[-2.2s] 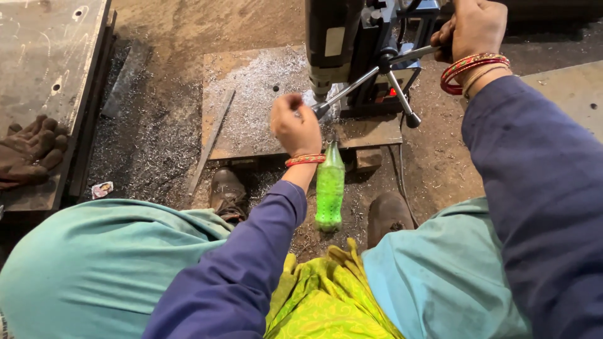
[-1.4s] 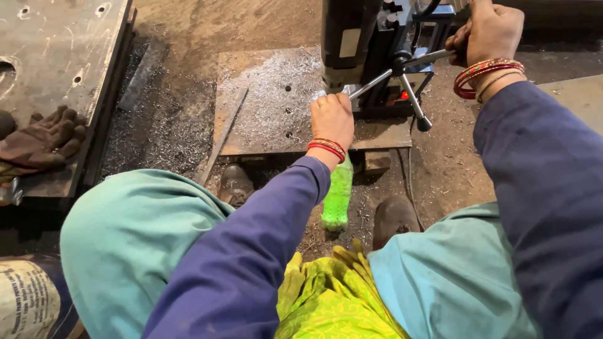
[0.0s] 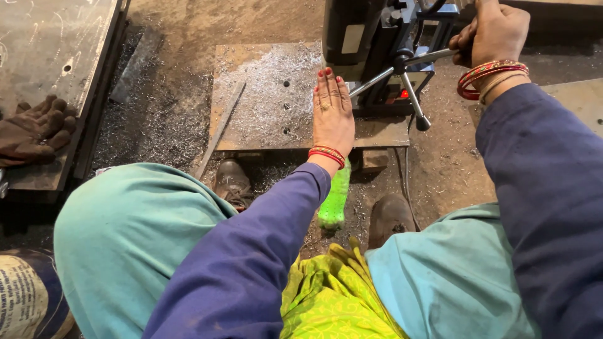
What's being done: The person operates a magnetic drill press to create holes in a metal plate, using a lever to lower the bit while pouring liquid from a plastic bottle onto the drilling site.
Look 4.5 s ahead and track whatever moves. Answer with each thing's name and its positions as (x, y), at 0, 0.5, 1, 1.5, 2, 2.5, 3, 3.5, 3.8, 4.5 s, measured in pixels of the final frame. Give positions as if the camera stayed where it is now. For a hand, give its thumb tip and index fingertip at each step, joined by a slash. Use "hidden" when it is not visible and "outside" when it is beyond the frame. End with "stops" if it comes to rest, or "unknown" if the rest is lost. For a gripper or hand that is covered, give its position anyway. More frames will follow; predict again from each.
left hand: (340, 108)/(335, 75) (355, 98)/(315, 57) (358, 99)/(308, 54) (356, 99)/(307, 48) stops

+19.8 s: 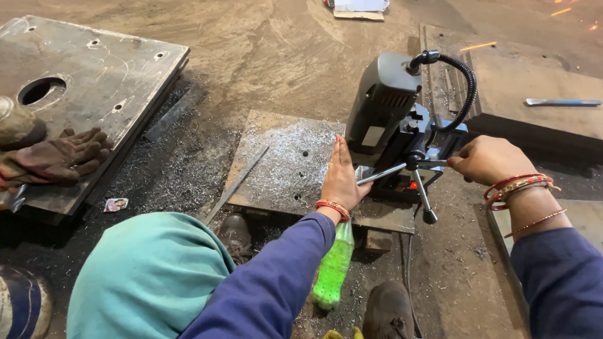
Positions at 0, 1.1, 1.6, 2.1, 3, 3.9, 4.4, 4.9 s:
left hand: (371, 183)/(337, 137) (370, 184)/(335, 136) (367, 183)/(330, 137) (371, 184)/(338, 138) (371, 184)/(338, 138) (375, 186)/(341, 137) (375, 185)/(340, 137) (350, 221)/(308, 204)

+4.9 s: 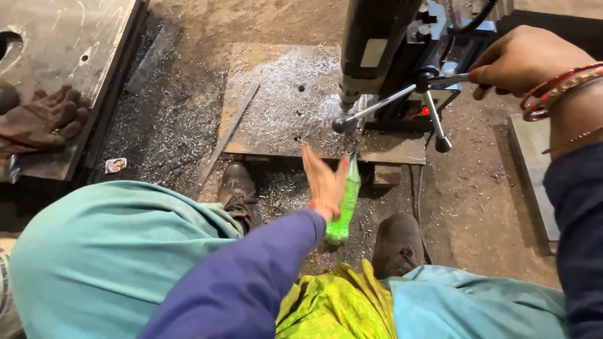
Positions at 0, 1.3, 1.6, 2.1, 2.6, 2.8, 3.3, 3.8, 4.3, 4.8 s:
three-spoke drill feed lever: (424, 81) (417, 81) (415, 81) (419, 82) (418, 86) stops
green plastic bottle: (344, 203) (338, 188) (337, 189) (333, 194) (301, 215) stops
left hand: (351, 156)/(304, 143) (349, 189)/(323, 182) (347, 190)/(322, 183) (345, 207)/(319, 193) (308, 117)/(307, 111) (346, 132)/(341, 111) (366, 125)/(356, 129) (367, 124)/(353, 127) (369, 121)/(358, 126) (369, 119)/(358, 125)
right hand: (475, 75)/(479, 79) (466, 73)/(470, 78) (465, 75)/(468, 78) (469, 76)/(469, 78) (464, 77)/(463, 75) (462, 77)/(463, 74) unknown

